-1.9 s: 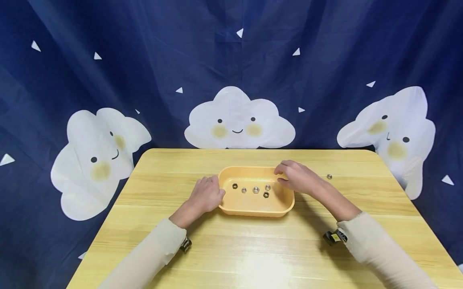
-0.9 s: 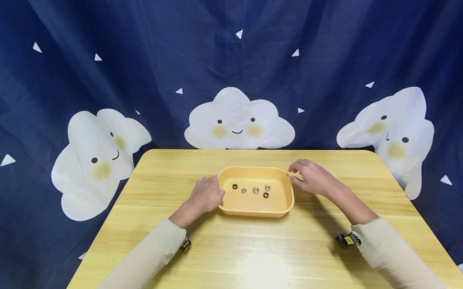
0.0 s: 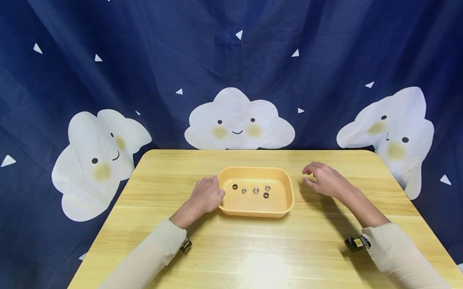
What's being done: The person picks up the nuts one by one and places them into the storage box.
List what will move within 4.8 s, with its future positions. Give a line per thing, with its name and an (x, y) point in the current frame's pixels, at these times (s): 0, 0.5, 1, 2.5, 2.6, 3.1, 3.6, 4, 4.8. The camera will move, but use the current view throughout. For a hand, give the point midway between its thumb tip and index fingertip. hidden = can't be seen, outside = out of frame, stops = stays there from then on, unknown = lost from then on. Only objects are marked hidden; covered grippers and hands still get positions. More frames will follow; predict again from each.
right hand: (305, 178) (308, 178) (312, 178) (326, 178) (328, 178) (329, 178) (329, 179) (329, 181) (324, 181)

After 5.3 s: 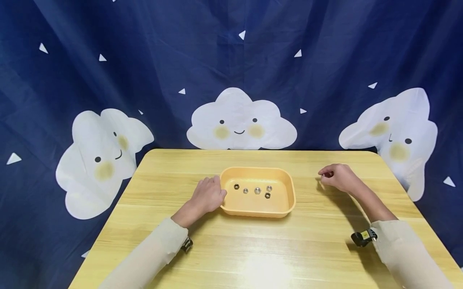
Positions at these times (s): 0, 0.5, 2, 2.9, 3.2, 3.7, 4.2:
silver hex nut: (323, 176) (314, 174) (290, 174) (277, 177) (273, 180) (266, 187) (260, 197)
right hand: (321, 177) (312, 174) (287, 174) (275, 178) (270, 182) (264, 191) (259, 198)

